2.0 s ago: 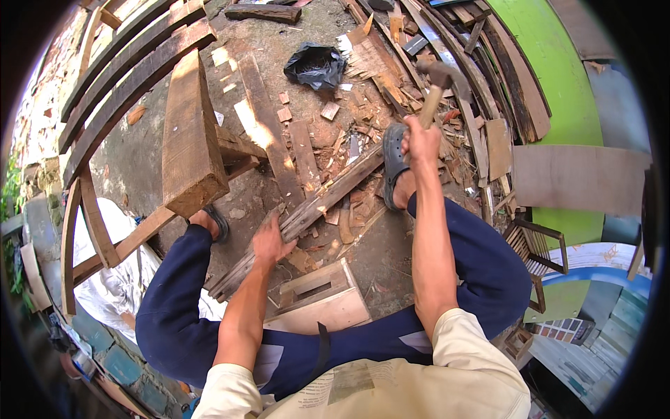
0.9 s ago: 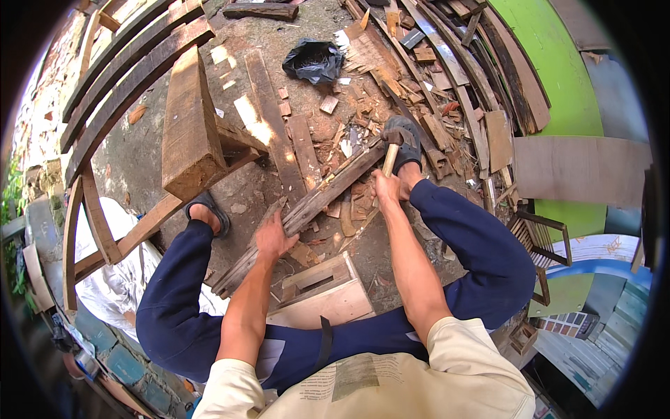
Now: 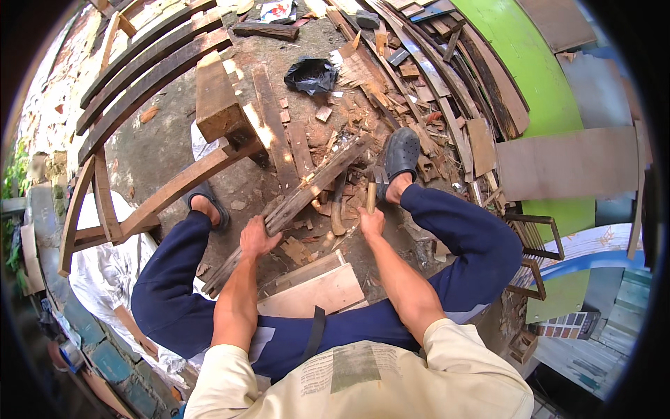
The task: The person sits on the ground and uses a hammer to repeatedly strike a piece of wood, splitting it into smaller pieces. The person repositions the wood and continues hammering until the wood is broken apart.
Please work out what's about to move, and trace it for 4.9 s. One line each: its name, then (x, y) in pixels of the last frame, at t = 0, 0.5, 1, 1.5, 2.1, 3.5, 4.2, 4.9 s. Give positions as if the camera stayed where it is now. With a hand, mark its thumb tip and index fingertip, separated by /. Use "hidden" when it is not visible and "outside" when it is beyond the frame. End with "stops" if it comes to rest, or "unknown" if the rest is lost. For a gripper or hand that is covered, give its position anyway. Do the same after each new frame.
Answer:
claw hammer with wooden handle: (372, 196) (370, 211) (357, 222) (354, 232) (354, 232) (354, 225) (363, 202) (378, 144)
long weathered, split wooden beam: (294, 205) (289, 187) (292, 182) (290, 189) (293, 184) (308, 203) stops
machete with wooden handle: (338, 193) (338, 193) (338, 193) (340, 187) (360, 179) (416, 149) stops
left hand: (280, 235)/(266, 218) (285, 216)/(264, 200) (282, 221)/(263, 208) (278, 227)/(259, 216) (280, 221)/(262, 211) (290, 228)/(278, 206) (292, 225)/(277, 206) (299, 218)/(276, 207)
right hand: (360, 208)/(364, 211) (363, 224)/(365, 227) (357, 217)/(371, 215) (320, 231)/(333, 229) (359, 222)/(360, 215) (346, 236)/(360, 232) (355, 200)/(358, 208) (383, 143)/(367, 154)

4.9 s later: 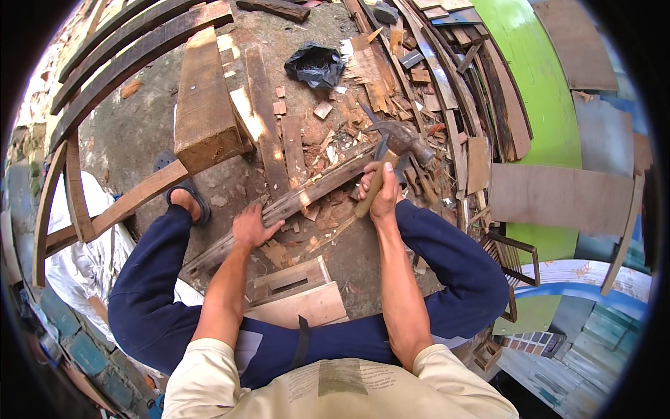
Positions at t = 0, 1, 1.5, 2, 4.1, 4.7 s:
claw hammer with wooden handle: (385, 168) (403, 110) (344, 178) (327, 191) (405, 258) (409, 250)
left hand: (283, 222)/(259, 206) (283, 225)/(262, 196) (284, 225)/(264, 197) (283, 223)/(264, 193) (292, 225)/(276, 214) (272, 232)/(248, 222)
right hand: (388, 162)/(367, 169) (388, 115)/(385, 126) (332, 183)/(334, 188) (314, 194)/(314, 199) (386, 253)/(388, 261) (387, 248)/(388, 255)

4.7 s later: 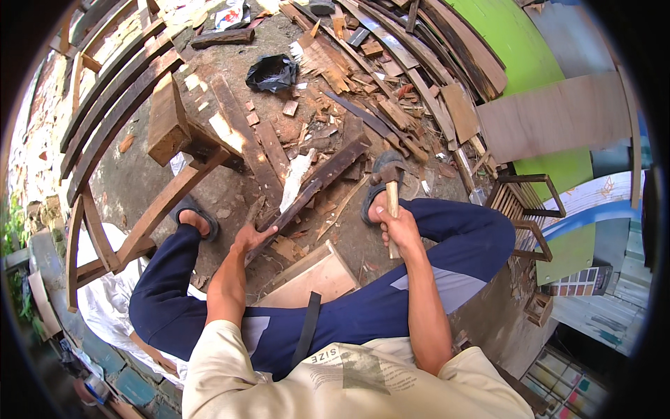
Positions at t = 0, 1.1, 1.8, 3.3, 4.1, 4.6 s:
claw hammer with wooden handle: (393, 201) (386, 202) (374, 194) (361, 199) (352, 192) (344, 198)
long weathered, split wooden beam: (301, 199) (316, 179) stops
left hand: (277, 229)/(256, 228) (288, 217)/(262, 203) (271, 220)/(247, 211) (275, 224)/(249, 214) stops
right hand: (377, 209)/(382, 217) (376, 213)/(381, 216) (364, 206)/(376, 205) (345, 195)/(348, 197) (347, 198)/(351, 200) (344, 205)/(349, 208)

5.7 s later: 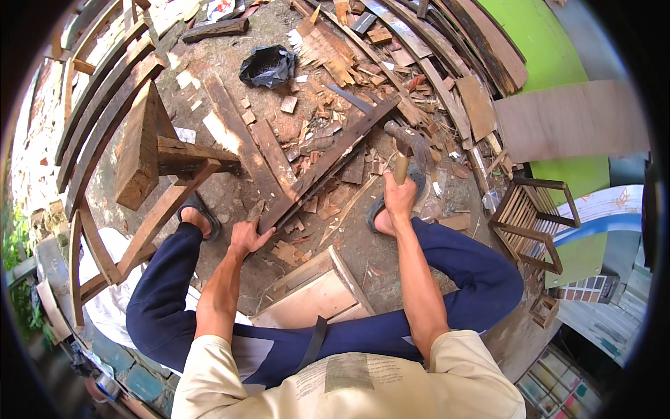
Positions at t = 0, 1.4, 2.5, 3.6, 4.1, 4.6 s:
claw hammer with wooden handle: (401, 168) (366, 195) (380, 205) (399, 175) (374, 173) (350, 202)
left hand: (274, 231)/(257, 221) (272, 218)/(249, 221) (268, 213)/(247, 226) stops
right hand: (387, 170)/(388, 180) (352, 198)/(357, 205) (357, 189)/(359, 200) (375, 169)/(375, 180) (357, 177)/(360, 191) (347, 218)/(353, 219)

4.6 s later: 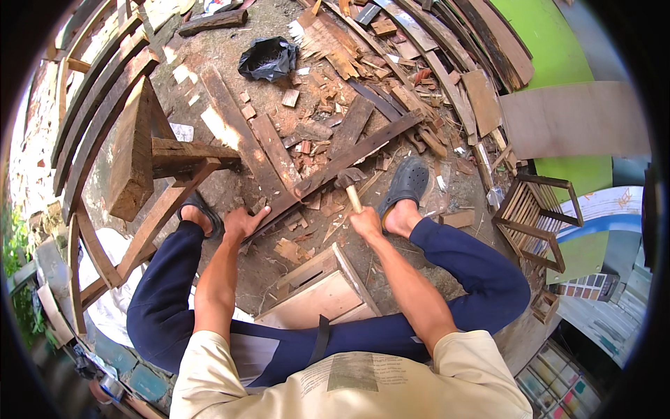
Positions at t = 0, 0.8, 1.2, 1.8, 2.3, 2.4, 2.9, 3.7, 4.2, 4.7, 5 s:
claw hammer with wooden handle: (354, 198) (402, 218) (440, 205) (428, 198) (444, 192) (445, 192) (425, 187) (388, 195) (374, 192) (390, 180) (381, 114)
long weathered, split wooden beam: (325, 175) (338, 157) (308, 147) (244, 149) (251, 202) (256, 197) (267, 185) (277, 173) (269, 183) (277, 177) (282, 178)
left hand: (271, 211)/(246, 223) (338, 176)/(314, 164) (312, 168)/(292, 148) (282, 152)/(269, 157) (236, 198)/(238, 198) (234, 194)/(245, 198) (231, 198)/(244, 197) (238, 192)/(258, 197) (246, 194)/(258, 215) (241, 207)/(213, 208) (237, 222)/(211, 216)
right hand: (352, 215)/(357, 215) (421, 246)/(425, 237) (441, 230)/(453, 225) (427, 223)/(440, 216) (438, 214)/(451, 208) (438, 215)/(452, 209) (421, 210)/(436, 204) (373, 219)/(387, 213) (357, 209)/(368, 214) (373, 195)/(382, 197) (361, 128)/(363, 133)

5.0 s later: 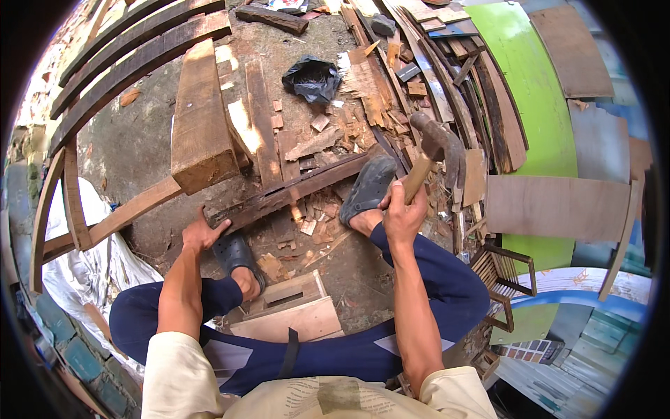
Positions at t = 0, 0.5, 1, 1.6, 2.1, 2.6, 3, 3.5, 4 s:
claw hammer with wooden handle: (417, 175) (370, 148) (360, 164) (363, 141) (335, 172) (332, 183) (369, 156) (353, 163) (337, 191)
long weathered, split wooden beam: (285, 195) (282, 197) (280, 197) (279, 198) (275, 199) (274, 202) (272, 203) (267, 203) (266, 200)
left hand: (229, 223)/(201, 208) (230, 223)/(205, 214) (231, 216)/(204, 208) (231, 222)/(206, 220) (230, 221)/(198, 206) (236, 227)/(200, 209) (235, 231)/(197, 211) (224, 223)/(199, 214) (209, 234)/(186, 246)
right hand: (397, 181)/(395, 185) (359, 154)/(359, 165) (351, 172)/(350, 185) (353, 153)/(355, 162) (324, 184)/(327, 190) (322, 196)/(324, 203) (346, 160)/(345, 171) (328, 170)/(330, 181) (323, 209)/(325, 212)

